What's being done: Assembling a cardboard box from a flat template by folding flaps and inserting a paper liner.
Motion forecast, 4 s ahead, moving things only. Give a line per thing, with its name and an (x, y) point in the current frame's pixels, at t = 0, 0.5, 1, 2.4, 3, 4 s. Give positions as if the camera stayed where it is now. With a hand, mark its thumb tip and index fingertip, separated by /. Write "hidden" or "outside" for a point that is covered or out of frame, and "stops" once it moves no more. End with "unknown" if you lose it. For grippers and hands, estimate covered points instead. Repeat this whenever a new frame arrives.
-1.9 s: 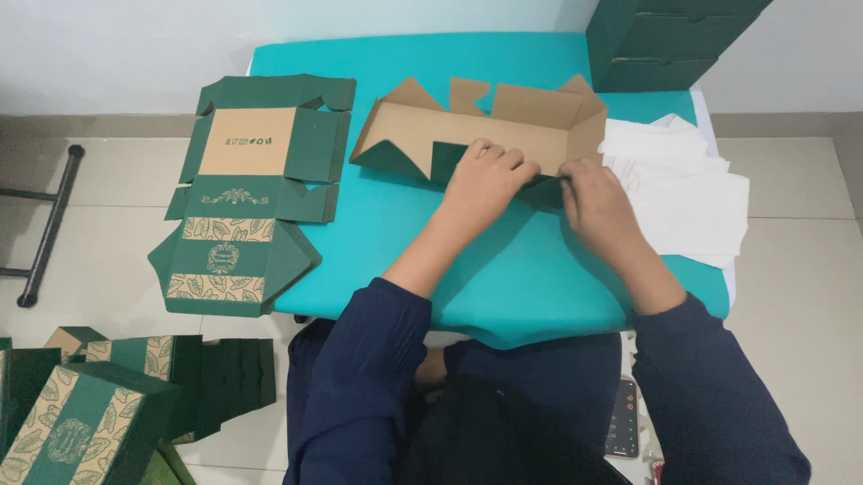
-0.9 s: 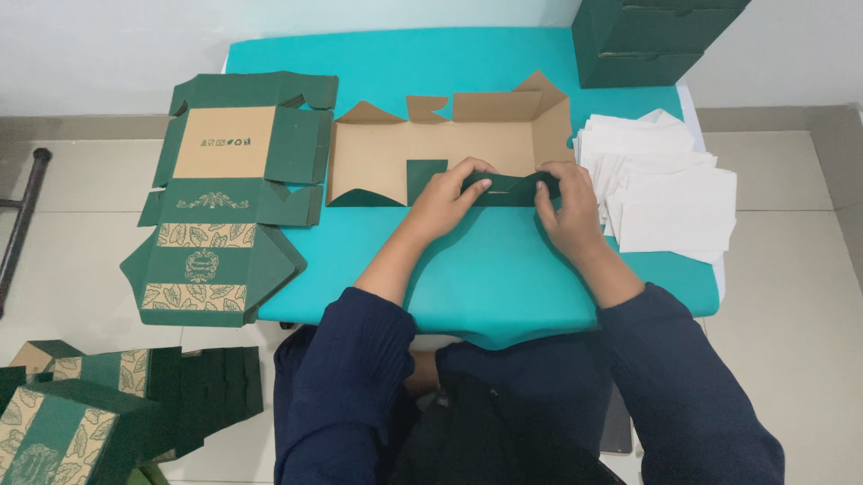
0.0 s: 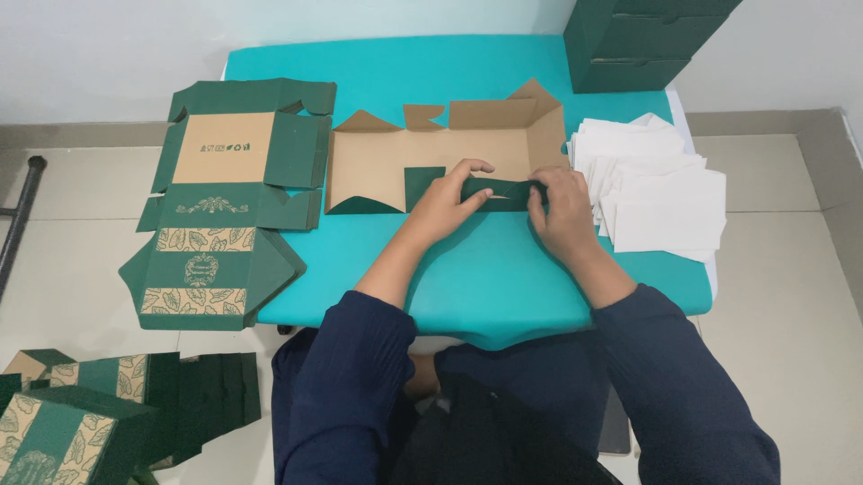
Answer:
green cardboard box with leaf-patterned lid: (452, 155) (451, 153) (442, 155) (437, 145) stops
left hand: (489, 195)/(490, 169) (489, 198)/(493, 171) (489, 198)/(484, 194) (411, 191)/(409, 182) (454, 176)/(464, 168) (483, 182)/(483, 186)
right hand: (533, 186)/(528, 175) (524, 187)/(519, 173) (504, 197)/(492, 176) (532, 178)/(520, 166) (526, 184)/(512, 178) (524, 189)/(510, 182)

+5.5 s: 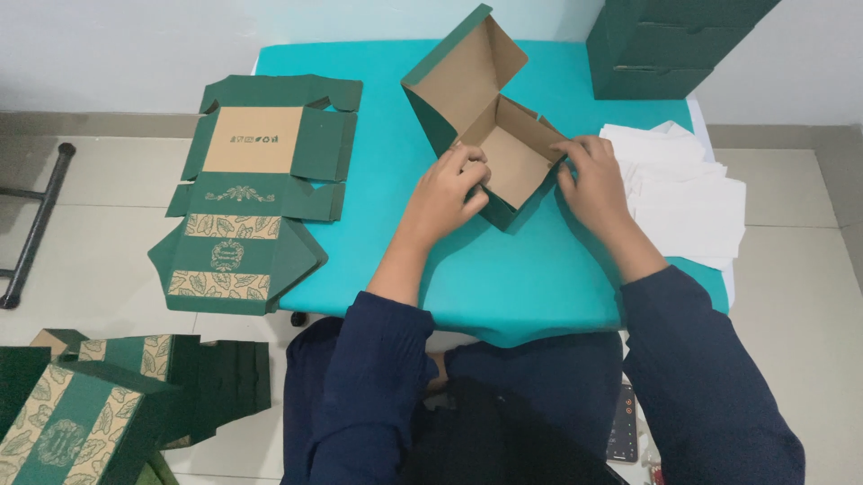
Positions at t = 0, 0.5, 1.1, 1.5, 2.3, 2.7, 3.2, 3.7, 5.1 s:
green cardboard box with leaf-patterned lid: (488, 128) (467, 106) (506, 111) (516, 112) (509, 115) (513, 115) (509, 116) (510, 116) (489, 146)
left hand: (478, 184)/(479, 184) (512, 212)/(491, 159) (461, 175)/(462, 171) (471, 173)/(460, 174) (478, 180)/(469, 175) (463, 169)/(451, 170) (469, 175)/(460, 171) (470, 179)/(466, 178) (445, 163)/(441, 127)
right hand: (564, 167)/(553, 148) (500, 213)/(480, 167) (504, 175)/(498, 161) (513, 161)/(510, 157) (496, 172)/(487, 165) (497, 176)/(488, 173) (498, 176)/(487, 170) (499, 175)/(487, 171) (633, 230)/(643, 230)

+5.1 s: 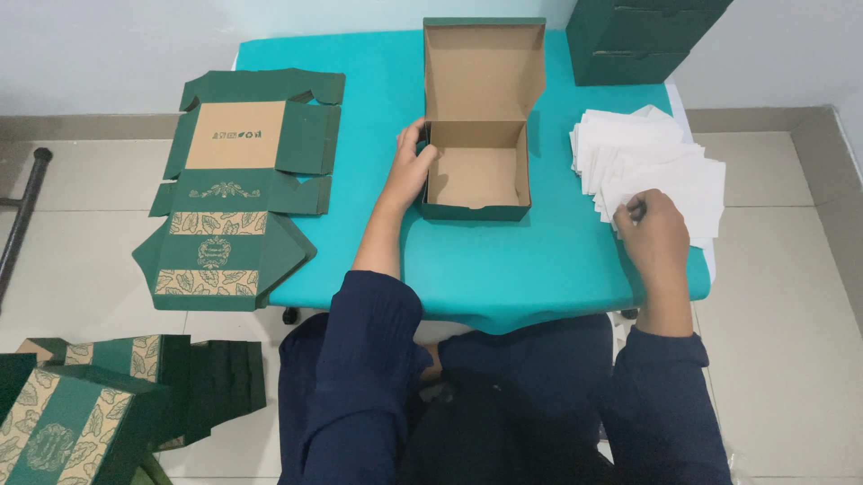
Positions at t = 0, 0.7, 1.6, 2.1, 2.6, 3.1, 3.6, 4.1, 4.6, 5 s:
green cardboard box with leaf-patterned lid: (479, 135) (478, 128) (481, 154) (498, 164) (501, 157) (504, 159) (505, 157) (503, 158) (498, 158) (488, 154)
white paper liner: (674, 198) (457, 178) (459, 157) stops
left hand: (437, 153)/(431, 118) (425, 149)/(426, 121) (420, 135)/(431, 111) (451, 155)/(430, 94) (468, 174)/(461, 123) (471, 173)/(459, 120) (471, 172)/(461, 121) (475, 174)/(460, 117) (462, 157)/(448, 107) (448, 143)/(437, 105)
right hand: (624, 213)/(634, 212) (433, 169)/(437, 174) (561, 103)/(538, 117) (551, 122)/(538, 106) (552, 129)/(538, 102) (553, 130)/(539, 107) (549, 130)/(537, 109) (554, 119)/(534, 112) (550, 148)/(532, 115) (539, 142)/(530, 113)

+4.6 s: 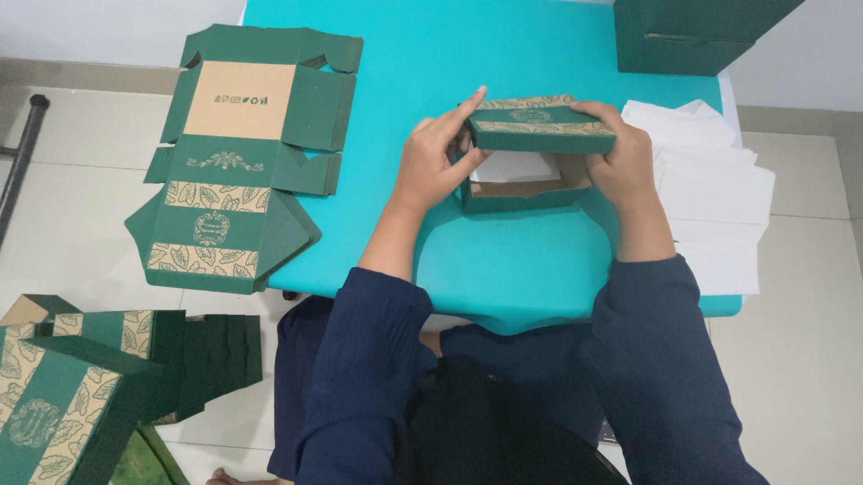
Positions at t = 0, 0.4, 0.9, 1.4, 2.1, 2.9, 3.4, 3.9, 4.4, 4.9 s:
left hand: (495, 148)/(485, 91) (482, 131)/(473, 88) (479, 131)/(469, 89) (460, 135)/(462, 88) (458, 137)/(464, 87) (457, 137)/(466, 89) (451, 131)/(468, 93) stops

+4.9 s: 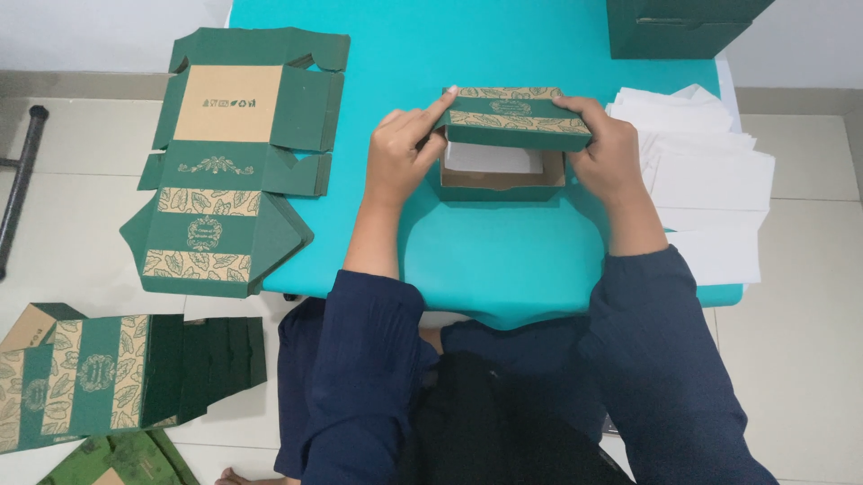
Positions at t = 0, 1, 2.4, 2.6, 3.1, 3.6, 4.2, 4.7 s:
left hand: (439, 129)/(453, 91) (443, 136)/(452, 87) (432, 157)/(449, 85) (429, 158)/(452, 88) (435, 143)/(453, 104) (454, 144)/(449, 98) (470, 168)/(453, 100) (472, 167)/(459, 100)
right hand: (565, 133)/(556, 99) (563, 131)/(555, 99) (567, 131)/(557, 97) (566, 132)/(557, 97) (551, 132)/(550, 105) (567, 164)/(550, 85) (559, 139)/(546, 114) (548, 152)/(547, 100)

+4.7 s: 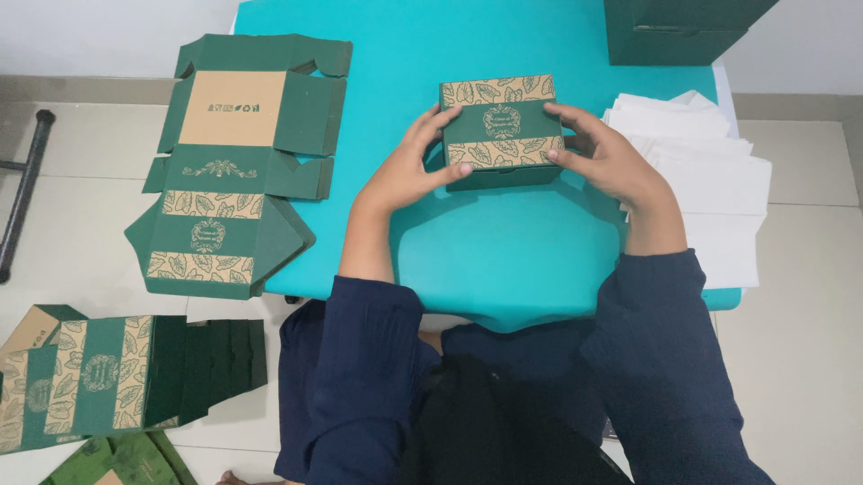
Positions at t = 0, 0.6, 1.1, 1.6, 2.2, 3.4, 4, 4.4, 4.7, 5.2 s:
green cardboard box with leaf-patterned lid: (502, 131) (516, 67) hidden hidden hidden hidden hidden hidden hidden hidden
flat green and brown box template: (227, 163) (227, 163) (227, 163) (227, 163) (210, 168) (309, 135) (479, 152) (488, 160) (497, 176) (499, 175)
left hand: (473, 172)/(460, 107) (463, 142)/(426, 76) (487, 189)/(482, 176) (482, 189)/(478, 171) (293, 266)/(247, 205) (234, 167)/(238, 145) (459, 289)/(453, 219) (465, 277)/(456, 223) (466, 279)/(457, 225) (455, 229)/(454, 217)
right hand: (547, 158)/(546, 107) (561, 110)/(575, 91) unknown

